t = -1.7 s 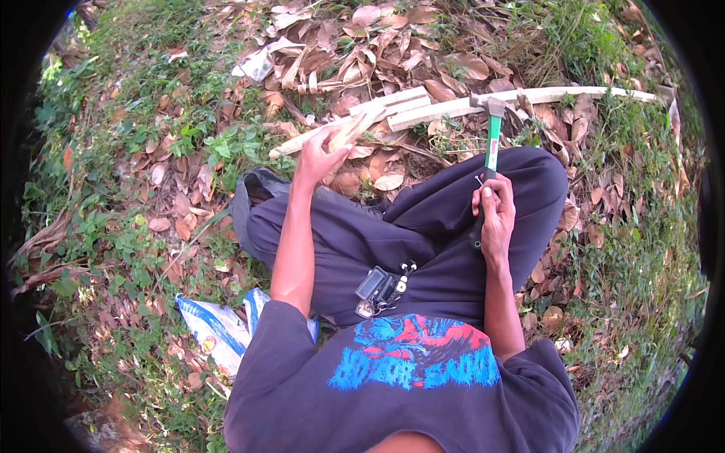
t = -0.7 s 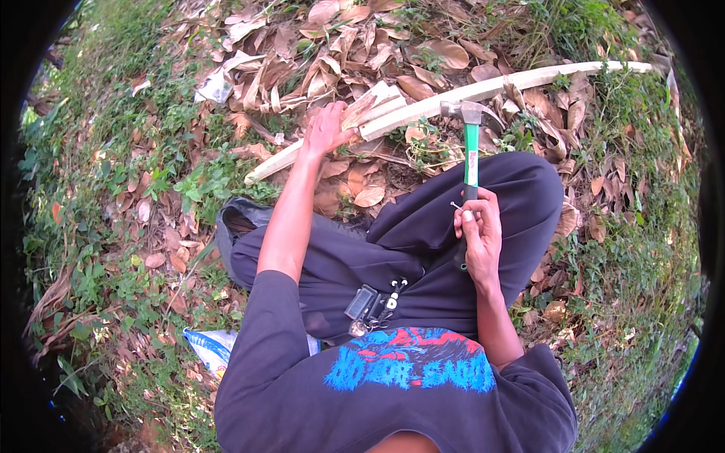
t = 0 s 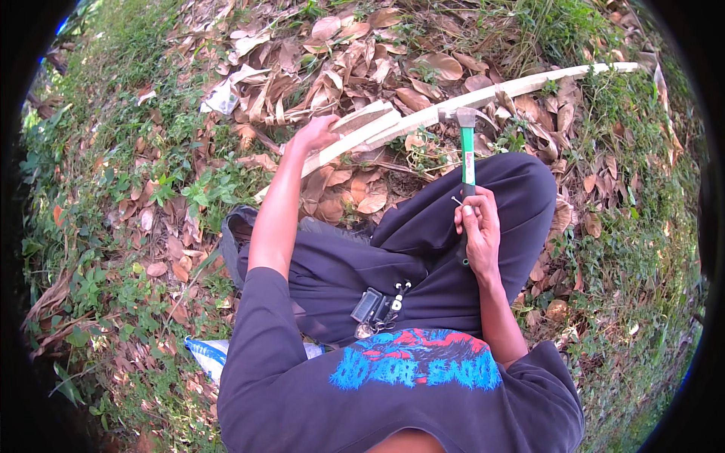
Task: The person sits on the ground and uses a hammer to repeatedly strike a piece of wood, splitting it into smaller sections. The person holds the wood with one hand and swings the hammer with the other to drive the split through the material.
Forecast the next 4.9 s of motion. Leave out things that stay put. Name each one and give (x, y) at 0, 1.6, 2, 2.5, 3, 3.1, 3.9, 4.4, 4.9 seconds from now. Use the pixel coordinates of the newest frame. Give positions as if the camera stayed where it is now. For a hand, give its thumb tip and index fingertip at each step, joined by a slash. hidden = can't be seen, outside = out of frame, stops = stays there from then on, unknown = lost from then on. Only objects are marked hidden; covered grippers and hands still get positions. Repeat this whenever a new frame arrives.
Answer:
long thin wooden strip: (510, 88) (510, 88) (532, 86) (514, 45) outside outside outside stops
short wooden block: (346, 122) (389, 149) (402, 130) (368, 70) outside outside (346, 145) (365, 136) (354, 121)
left hand: (342, 137)/(339, 122) (375, 146)/(379, 132) (387, 131)/(388, 125) (371, 78)/(367, 56) outside outside (351, 155)/(341, 136) (367, 150)/(361, 130) (347, 142)/(337, 122)

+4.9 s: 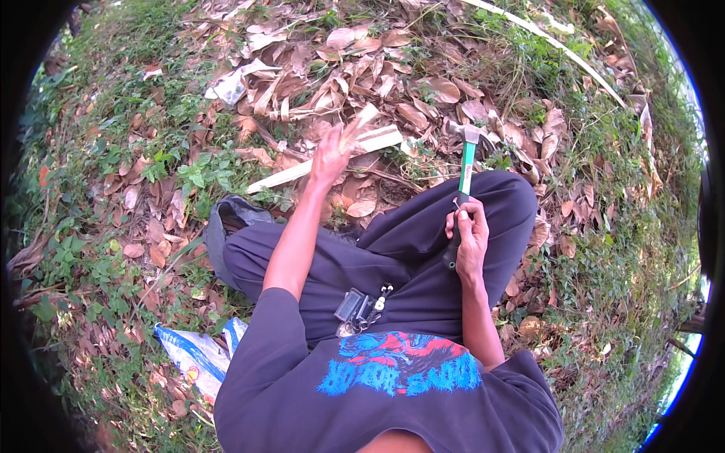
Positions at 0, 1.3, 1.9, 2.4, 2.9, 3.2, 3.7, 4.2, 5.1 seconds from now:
green-handled claw hammer: (463, 193) (462, 195) (463, 194) (462, 195) (447, 182) (393, 146) (398, 147) (414, 145) (370, 144)
short wooden block: (353, 129) (363, 144) (364, 144) (364, 144) (355, 133) (355, 141) stops
small metal nail: (457, 204) (455, 206) (455, 207) (453, 207) (437, 196) (383, 151) (391, 147) hidden hidden
left hand: (344, 148)/(338, 128) (366, 156)/(366, 138) (370, 157)/(369, 139) (368, 157)/(369, 138) (354, 149)/(360, 126) (346, 157)/(356, 134) (353, 157)/(355, 132) (355, 152)/(353, 128) (369, 122)/(361, 134)
right hand: (461, 211)/(457, 212) (462, 213)/(458, 212) (461, 213)/(457, 214) (460, 213)/(456, 215) (440, 199)/(437, 200) (390, 156)/(390, 156) (398, 153)/(398, 150) (406, 153)/(407, 150) (371, 149)/(370, 147)

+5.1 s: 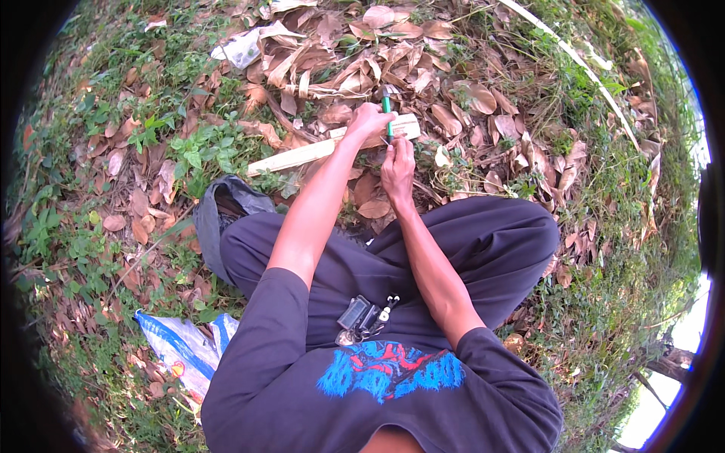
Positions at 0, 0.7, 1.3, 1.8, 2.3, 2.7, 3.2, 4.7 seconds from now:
green-handled claw hammer: (392, 138) (371, 158) (410, 153) (421, 133) (423, 150) (424, 159) (420, 159) (419, 168)
short wooden block: (376, 135) (376, 135) (380, 135) (367, 136) (370, 146) (376, 144) (385, 144) (386, 149)
left hand: (395, 114)/(381, 124) (377, 127)/(375, 132) (378, 123)/(380, 125) (360, 152)/(354, 120) (361, 161)/(360, 135) (371, 156)/(360, 129) (397, 125)/(398, 123) (412, 146)/(413, 140)
right hand: (394, 146)/(393, 143) (394, 142)/(390, 142) (400, 144)/(406, 135) (411, 123)/(417, 120) (411, 138)/(415, 136) (405, 147)/(414, 137) (404, 148)/(413, 138) (404, 150)/(419, 145)

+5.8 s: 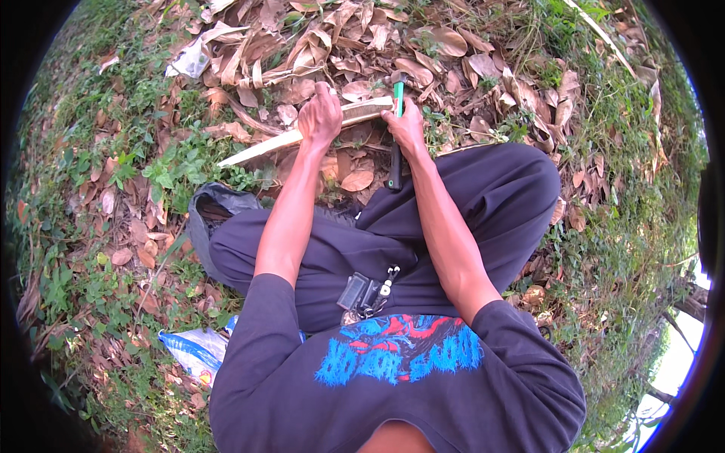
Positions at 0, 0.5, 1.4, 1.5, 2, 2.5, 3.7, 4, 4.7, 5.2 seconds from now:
green-handled claw hammer: (398, 129) (403, 125) (399, 114) (399, 114) (401, 125) (408, 126) (404, 108) (402, 111) (399, 119) (404, 131)
short wooden block: (347, 111) (321, 90) (310, 121) (310, 121) (285, 122) (280, 126) (296, 99) (333, 109) (304, 106) (336, 101)
pointed wooden stake: (301, 134) (311, 125) (300, 120) (298, 120) (302, 123) (303, 120) (298, 119) (286, 121) (298, 126) (301, 128)
left hand: (330, 93)/(324, 89) (289, 86)/(287, 89) (294, 113)/(305, 115) (295, 114)/(307, 114) (269, 120)/(282, 120) (267, 123)/(283, 120) (274, 105)/(272, 105) (319, 104)/(314, 97) (292, 98)/(280, 94) (329, 100)/(323, 94)
right hand: (383, 113)/(395, 105) (385, 109)/(395, 105) (372, 95)/(394, 98) (372, 95)/(394, 99) (378, 96)/(387, 106) (388, 98)/(396, 109) (375, 94)/(395, 95) (373, 99)/(393, 99) (383, 98)/(399, 103) (394, 101)/(398, 108)

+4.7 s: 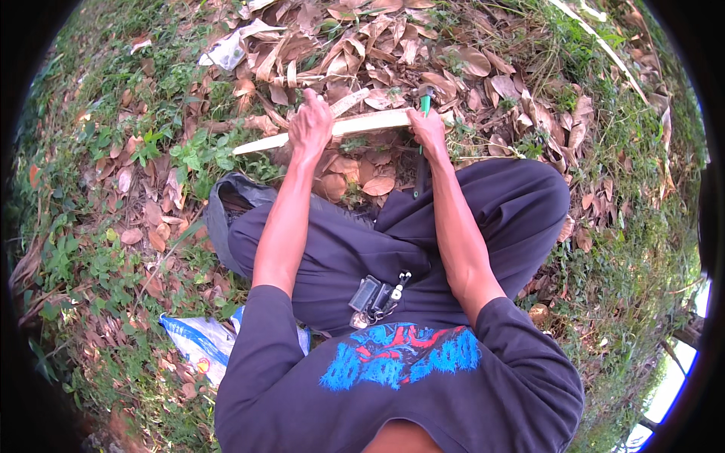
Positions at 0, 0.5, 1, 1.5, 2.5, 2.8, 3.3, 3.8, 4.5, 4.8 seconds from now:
green-handled claw hammer: (423, 133) (426, 144) (428, 144) (430, 146) (426, 147) (425, 147) (426, 158) (428, 157) (421, 140) (418, 140)
short wooden block: (334, 110) (365, 108) (375, 124) (379, 123) (379, 125) (375, 127) (375, 133) (383, 133) (372, 126) (369, 128)
left hand: (323, 100)/(312, 96) (359, 106)/(353, 100) (376, 114)/(371, 107) (377, 111)/(370, 104) (406, 119)/(403, 117) (398, 119)/(395, 115) (377, 114)/(373, 108) (393, 114)/(388, 111) (381, 115)/(376, 112) (372, 113)/(369, 111)
right hand: (409, 111)/(423, 117) (419, 115)/(422, 122) (411, 120)/(422, 127) (413, 121)/(423, 127) (412, 121)/(419, 128) (409, 125)/(418, 131) (407, 129)/(416, 140) (416, 133)/(418, 136) (405, 128)/(414, 122) (402, 129)/(414, 125)

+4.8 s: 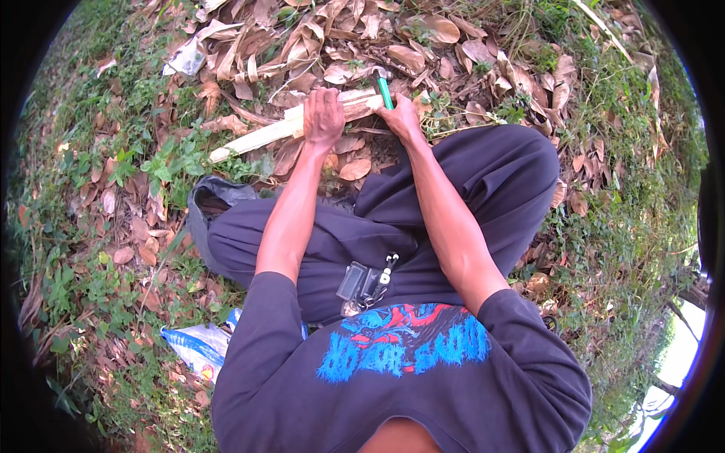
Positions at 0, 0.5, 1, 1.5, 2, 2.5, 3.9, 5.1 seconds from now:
green-handled claw hammer: (391, 117) (385, 119) (384, 118) (382, 107) (380, 105) (378, 104) (343, 119) (428, 132)
short wooden block: (338, 111) (334, 115) (335, 113) (333, 96) (329, 100) (323, 104) (321, 103) (331, 95)
pointed wooden stake: (294, 126) (290, 127) (290, 126) (288, 115) (285, 115) (282, 116) (275, 121) (282, 118)
left hand: (339, 96)/(335, 94) (332, 96)/(329, 90) (339, 104)/(338, 93) (330, 87)/(328, 77) (292, 88)/(290, 77) (295, 123)/(271, 106) (284, 109)/(283, 103) (328, 114)/(319, 84)
right hand: (373, 107)/(386, 102) (364, 107)/(387, 105) (366, 105)/(384, 106) (364, 89)/(378, 88) (362, 89)/(375, 89) (361, 89)/(377, 87) (327, 107)/(336, 103) (422, 89)/(422, 90)

